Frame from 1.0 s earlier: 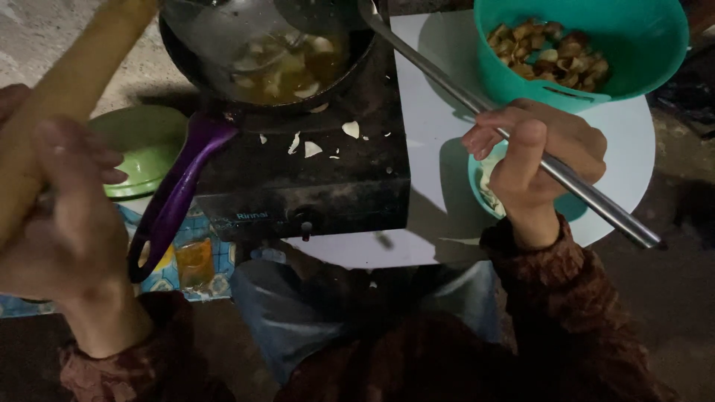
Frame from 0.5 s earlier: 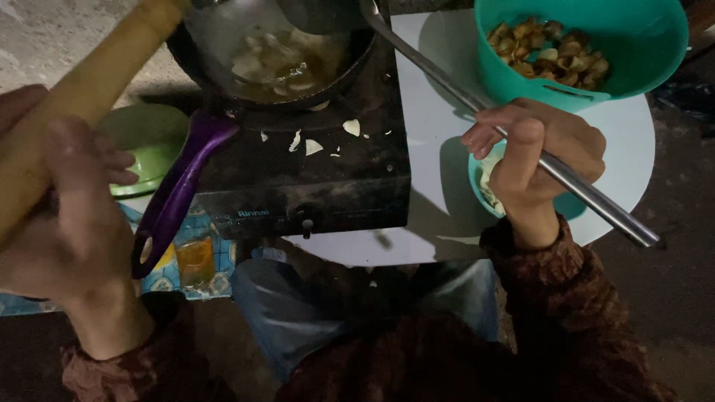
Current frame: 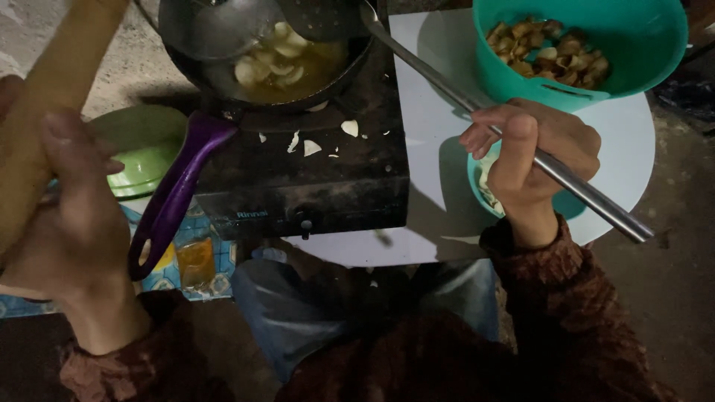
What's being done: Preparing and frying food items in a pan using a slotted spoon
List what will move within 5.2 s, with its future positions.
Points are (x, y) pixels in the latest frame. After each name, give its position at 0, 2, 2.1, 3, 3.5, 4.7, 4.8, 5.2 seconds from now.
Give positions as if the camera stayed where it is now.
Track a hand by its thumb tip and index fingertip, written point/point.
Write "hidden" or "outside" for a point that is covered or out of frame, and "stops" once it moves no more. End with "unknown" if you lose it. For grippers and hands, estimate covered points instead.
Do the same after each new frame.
wire mesh strainer with wooden handle: (98, 16) (57, 15) (53, 15) (47, 13) (58, 14) (63, 14) (57, 14) (119, 14)
long metal slotted spoon: (445, 85) (448, 79) (447, 79) (427, 71) (414, 98) (404, 76) (423, 68) (445, 72)
batch of pale sliced chips: (275, 58) (273, 53) (273, 53) (273, 53) (277, 68) (299, 52) (305, 50) (298, 72)
left hand: (48, 118)/(28, 92) (13, 143)/(73, 142) (11, 141)/(70, 140) (12, 133)/(69, 144) (24, 133)/(65, 141) (36, 123)/(75, 132) (33, 122)/(68, 125) (39, 119)/(101, 152)
right hand: (517, 128)/(480, 115) (523, 138)/(528, 132) (507, 136)/(523, 129) (455, 112)/(437, 117) (500, 142)/(471, 126) (450, 124)/(438, 133) (472, 124)/(460, 118) (508, 139)/(520, 129)

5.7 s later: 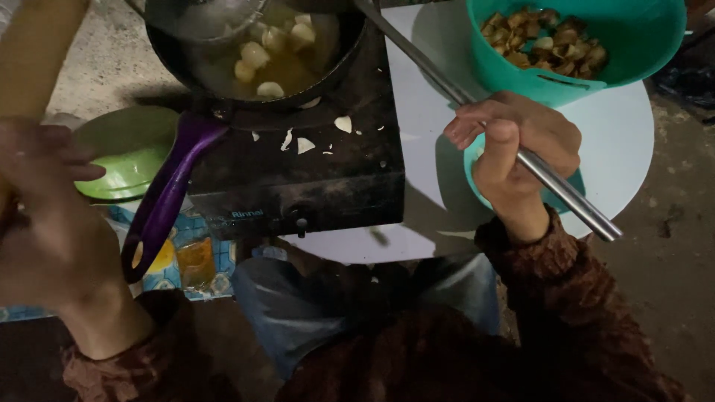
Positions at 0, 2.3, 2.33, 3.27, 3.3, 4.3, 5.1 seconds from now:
wire mesh strainer with wooden handle: (54, 13) (83, 9) (83, 9) (152, 31) (151, 32) (161, 56) (169, 56)
long metal slotted spoon: (429, 69) (430, 75) (431, 75) (414, 64) (414, 63) (419, 66) (412, 61)
batch of pale sliced chips: (275, 51) (283, 56) (283, 56) (318, 62) (318, 61) (319, 51) (322, 48)
right hand: (495, 124)/(474, 120) (499, 129)/(499, 113) (499, 127)/(498, 112) (457, 115)/(447, 109) (458, 121)/(452, 110) (463, 123)/(469, 112) (450, 109)/(438, 117)

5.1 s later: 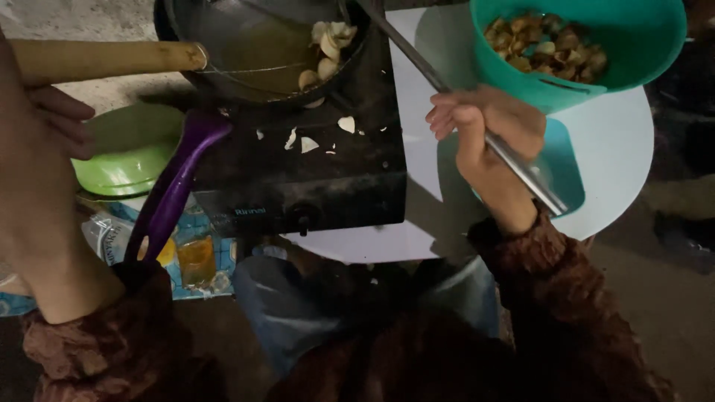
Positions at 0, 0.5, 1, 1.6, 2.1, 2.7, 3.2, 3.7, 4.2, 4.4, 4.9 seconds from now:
wire mesh strainer with wooden handle: (179, 56) (186, 68) (189, 64) (186, 63) (182, 65) (181, 66) (172, 42) (223, 20) (288, 15) (313, 7) outside
long metal slotted spoon: (420, 65) (422, 67) (415, 61) (423, 63) (422, 60) (429, 60) (449, 62) (529, 66) (612, 72) (626, 64) (640, 64)
batch of pale sliced chips: (328, 49) (334, 49) (333, 45) (328, 45) (329, 41) (328, 38) (331, 13) (394, 2) (455, 11) (482, 4) outside
left hand: (23, 68)/(62, 85) (10, 76)/(78, 117) (13, 90)/(69, 94) (8, 109)/(69, 121) (36, 106)/(74, 124) (20, 118)/(70, 125) (12, 111)/(59, 117) (37, 55)/(100, 79) (133, 35)/(167, 61) (141, 6)/(189, 48) outside/(297, 1)
right hand: (457, 113)/(444, 120) (468, 109)/(449, 121) (462, 116)/(447, 121) (466, 121)/(448, 117) (461, 108)/(444, 118) (471, 122)/(458, 111) (491, 114)/(466, 127) (564, 114)/(522, 126) (648, 125)/(598, 129) (659, 128)/(622, 115) (678, 107)/(617, 135)

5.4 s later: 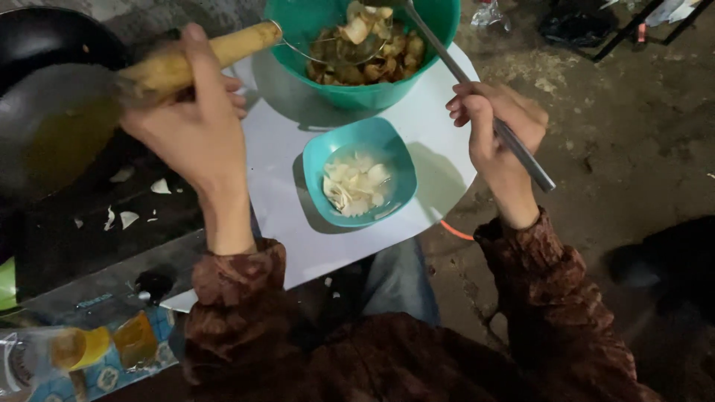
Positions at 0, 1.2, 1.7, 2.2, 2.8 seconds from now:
wire mesh strainer with wooden handle: (261, 36) (287, 12) (299, 15) (310, 15) (306, 41)
batch of pale sliced chips: (364, 25) (373, 47) stops
left hand: (192, 31)/(222, 73) (255, 77)/(256, 63) (269, 81)/(262, 62) (284, 81)/(277, 62) (307, 90)/(287, 81)
right hand: (473, 93)/(456, 101) (472, 102)/(455, 112) (478, 105)/(460, 112) (480, 103)/(460, 116) (469, 106)/(451, 116)

